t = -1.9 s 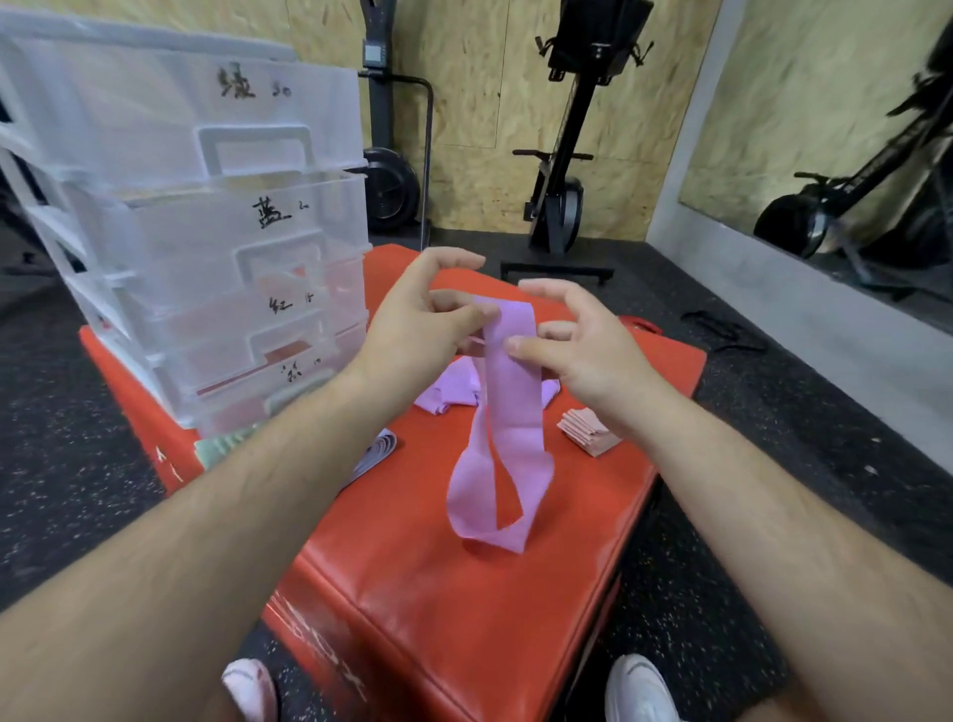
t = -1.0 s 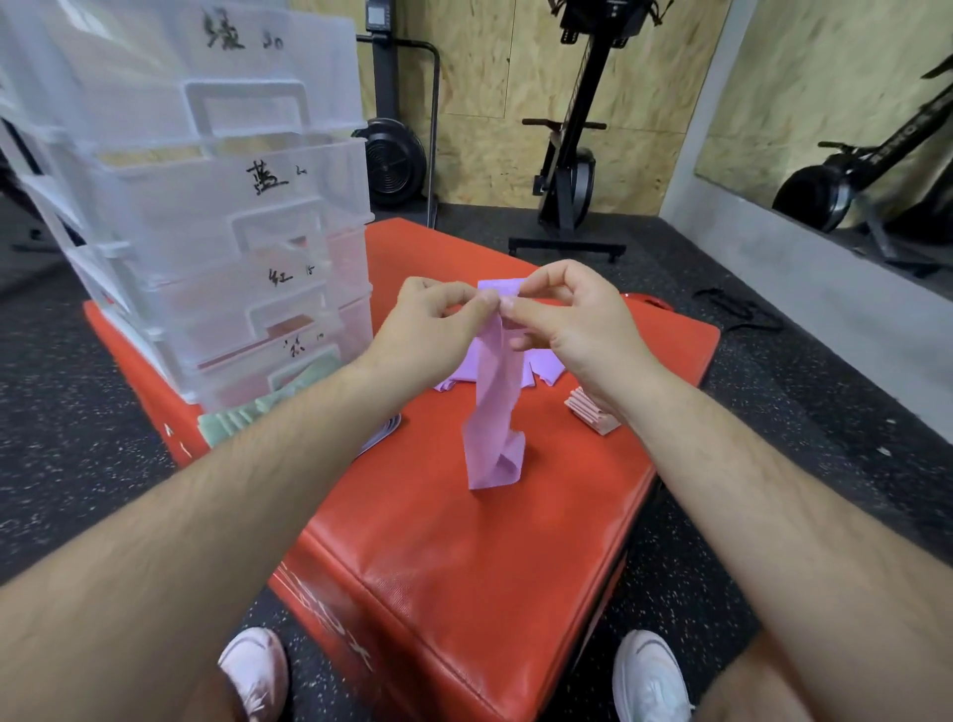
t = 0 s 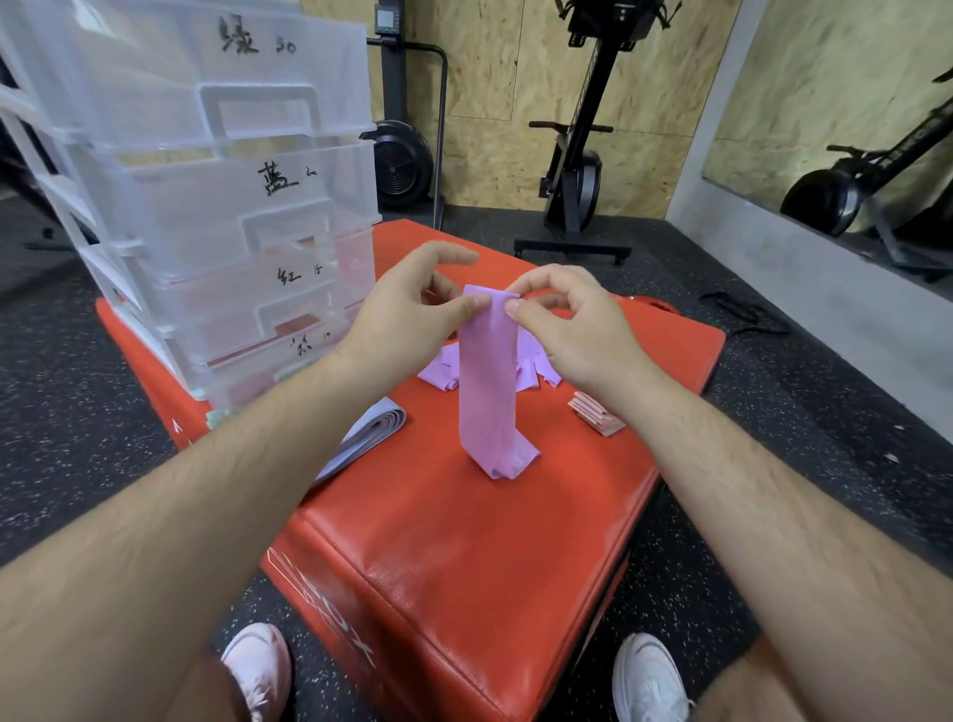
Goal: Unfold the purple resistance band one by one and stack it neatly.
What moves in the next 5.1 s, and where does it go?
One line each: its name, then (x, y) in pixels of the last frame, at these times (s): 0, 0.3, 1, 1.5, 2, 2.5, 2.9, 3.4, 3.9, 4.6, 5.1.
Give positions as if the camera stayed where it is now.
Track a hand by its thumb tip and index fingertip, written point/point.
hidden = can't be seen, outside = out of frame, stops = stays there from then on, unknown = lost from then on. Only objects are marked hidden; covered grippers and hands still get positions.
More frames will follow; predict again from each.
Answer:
purple resistance band: (488, 383) (489, 383) (474, 375) (501, 427) (497, 468) stops
purple resistance band: hidden hidden hidden (500, 356) (500, 356) (500, 356) (500, 356) (499, 349) (498, 311) (487, 317) (486, 327)
left hand: (481, 297)/(476, 271) (484, 291)/(481, 288) (441, 310)/(449, 288) (383, 375)/(387, 361) (381, 459)/(395, 454) (384, 460)/(395, 462) (455, 417)/(454, 409) (480, 374)/(483, 361) (472, 322)/(473, 307) (491, 271)/(491, 278) (501, 274)/(507, 273)
right hand: (515, 304)/(508, 300) (501, 317)/(512, 314) (460, 354)/(470, 357) (578, 469)/(585, 455) (617, 470)/(615, 462) (610, 475)/(609, 472) (517, 421)/(512, 423) (497, 384)/(506, 384) (554, 301)/(519, 292) (526, 279)/(516, 263) (513, 286)/(516, 269)

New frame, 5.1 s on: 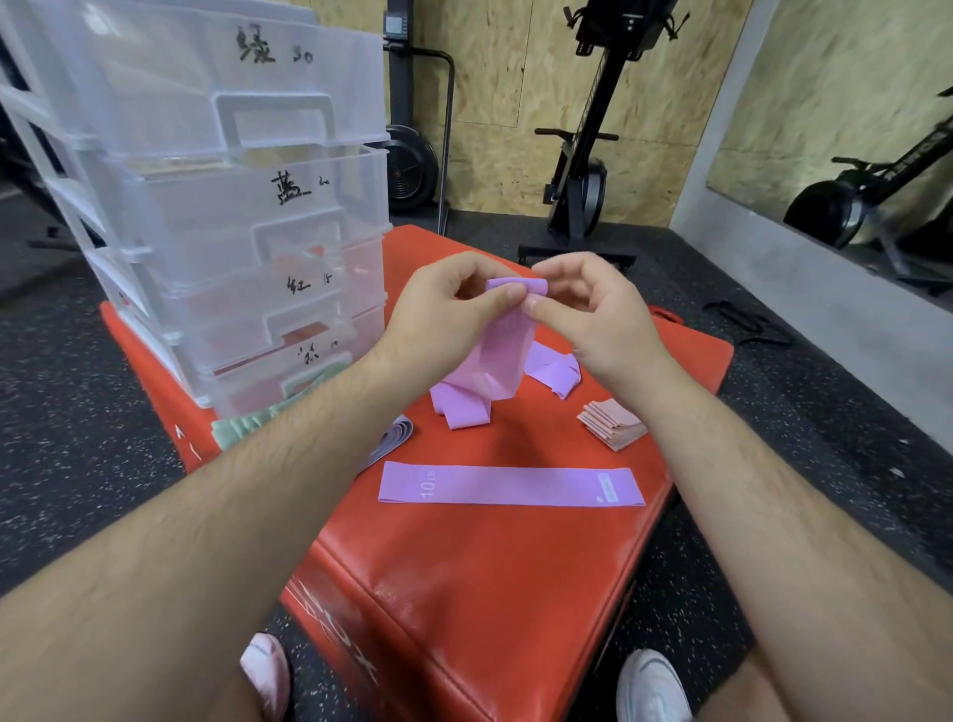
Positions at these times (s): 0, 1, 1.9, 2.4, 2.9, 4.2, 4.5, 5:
purple resistance band: (500, 342) (496, 351) (526, 411) (510, 481) stops
purple resistance band: (462, 405) (462, 405) (462, 405) (462, 405) (462, 405) (475, 394) (495, 377) (499, 408)
left hand: (517, 289)/(523, 288) (413, 281)/(410, 288) (405, 378)/(389, 364) (398, 453)/(404, 451) (386, 464)/(394, 464) (464, 390)/(464, 377) (483, 363)/(485, 347) (489, 349)/(485, 352)
right hand: (528, 301)/(531, 284) (551, 409)/(566, 390) (644, 430)/(644, 404) (630, 479)/(621, 476) (625, 485)/(616, 481) (487, 404)/(477, 389) (516, 364)/(512, 354) (514, 328)/(506, 347)

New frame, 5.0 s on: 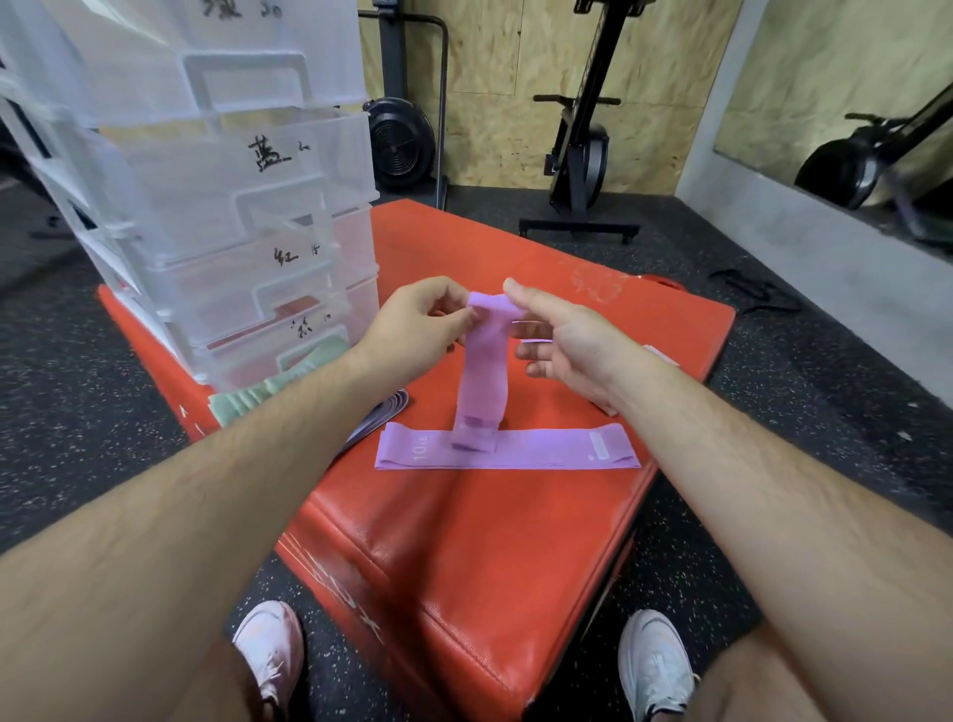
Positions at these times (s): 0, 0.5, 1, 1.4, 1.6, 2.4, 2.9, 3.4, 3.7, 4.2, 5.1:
purple resistance band: (485, 369) (483, 371) (479, 376) (468, 350) (467, 352) (504, 436) (498, 438) (504, 439) (507, 450) stops
purple resistance band: (530, 324) (530, 324) (530, 324) (530, 324) (530, 324) (530, 324) (530, 324) (530, 324) (530, 324) (530, 324) (519, 364)
left hand: (478, 314)/(473, 317) (477, 304)/(474, 310) (485, 318)/(475, 320) (434, 281)/(421, 285) (397, 280)/(384, 282) (383, 423)/(397, 420) (383, 436)/(388, 440) (407, 432)/(400, 431) (474, 399)/(474, 379) (511, 363)/(521, 338) (496, 363)/(515, 330)
right hand: (502, 291)/(495, 312) (495, 328)/(498, 344) (479, 342)/(481, 343) (484, 401)/(503, 388) (515, 407)/(523, 396) (617, 444)/(620, 424) (614, 444)/(607, 444) (592, 445)/(598, 443) (540, 386)/(536, 375) (540, 363)/(550, 353) (547, 340)/(531, 337)

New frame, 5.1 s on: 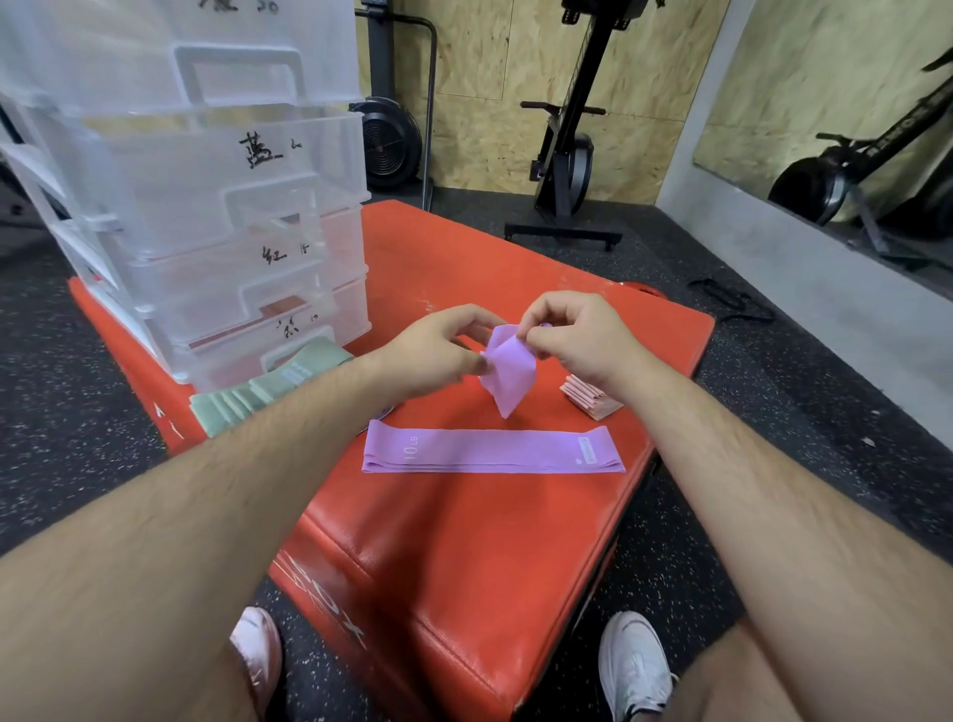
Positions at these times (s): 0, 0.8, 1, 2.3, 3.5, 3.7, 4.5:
purple resistance band: (508, 368) (502, 384) (496, 369) (471, 339) (490, 436) (491, 435) (505, 441)
left hand: (487, 367)/(506, 334) (480, 320)/(486, 321) (474, 296)/(488, 315) (395, 254)/(380, 263) (376, 408)/(385, 409) (372, 413)/(383, 421) (412, 445)/(428, 437)
right hand: (538, 345)/(523, 342) (485, 359)/(496, 336) (506, 324)/(505, 332) (528, 397)/(526, 373) (621, 423)/(598, 430) (616, 424)/(601, 430) (605, 456)/(620, 450)

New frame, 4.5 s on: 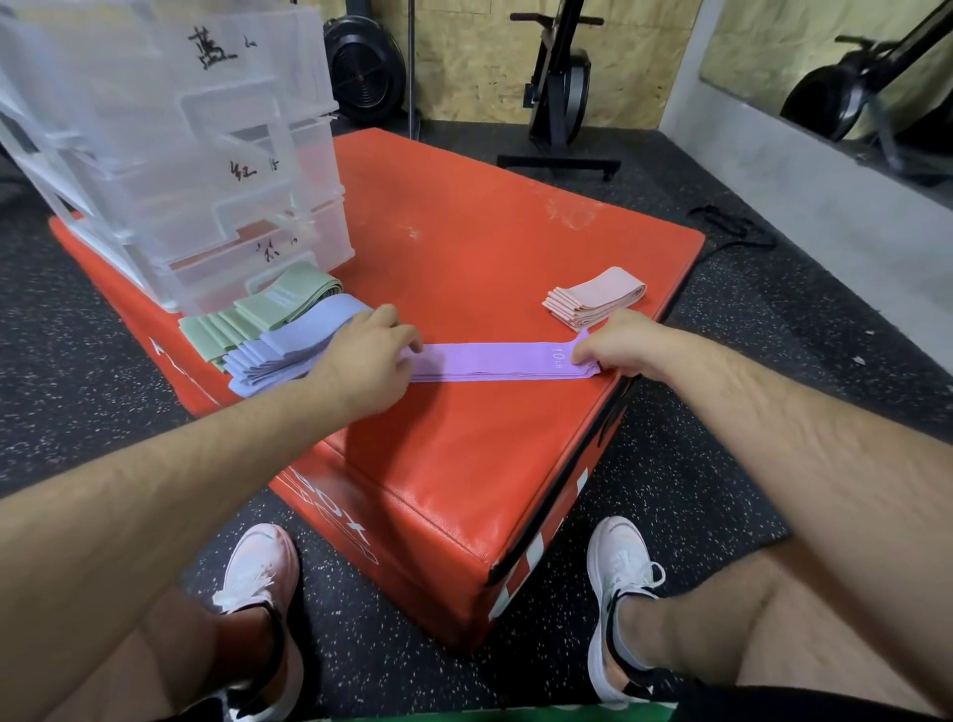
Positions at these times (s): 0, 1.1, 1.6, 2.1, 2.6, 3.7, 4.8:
purple resistance band: (491, 360) (501, 358) (458, 354) (459, 362) (473, 363) (465, 363) (452, 376)
left hand: (395, 358)/(412, 351) (508, 248)/(516, 278) (437, 315)/(445, 303) (404, 339)/(422, 334) (454, 366)/(441, 352) (401, 346)/(417, 353) (241, 303)/(252, 303)
right hand: (583, 362)/(596, 354) (515, 302)/(525, 300) (494, 332)/(485, 317) (497, 358)/(507, 356) (501, 358)/(494, 340) (512, 349)/(505, 351) (321, 261)/(329, 274)

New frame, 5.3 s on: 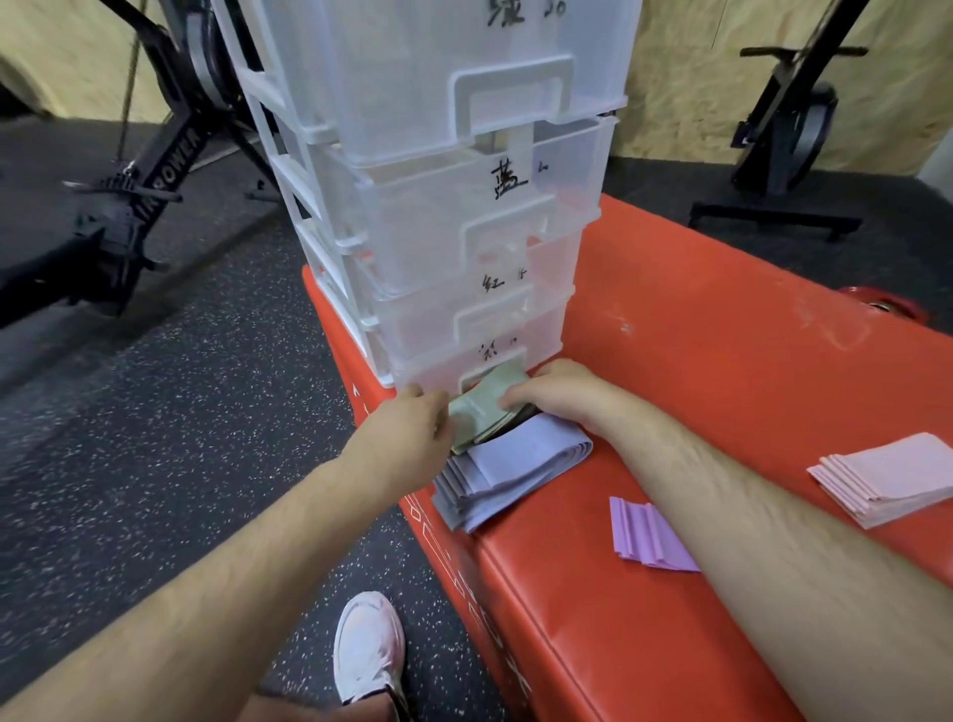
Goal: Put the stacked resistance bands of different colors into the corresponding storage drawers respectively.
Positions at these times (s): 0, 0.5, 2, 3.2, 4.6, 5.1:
stack of green resistance bands: (482, 405) (473, 385) outside (401, 83) stops
clear plastic drawer labeled 绿 (green): (484, 67) (484, 67) (484, 67) (471, 50) (438, 68) (438, 68)
left hand: (448, 419)/(439, 426) (474, 403)/(442, 366) outside (443, 203)/(436, 124) (492, 472)/(516, 447) (483, 482)/(496, 430)
right hand: (500, 403)/(520, 401) (483, 409)/(492, 370) outside (570, 125)/(545, 57) (565, 426)/(572, 396) (557, 463)/(550, 444)

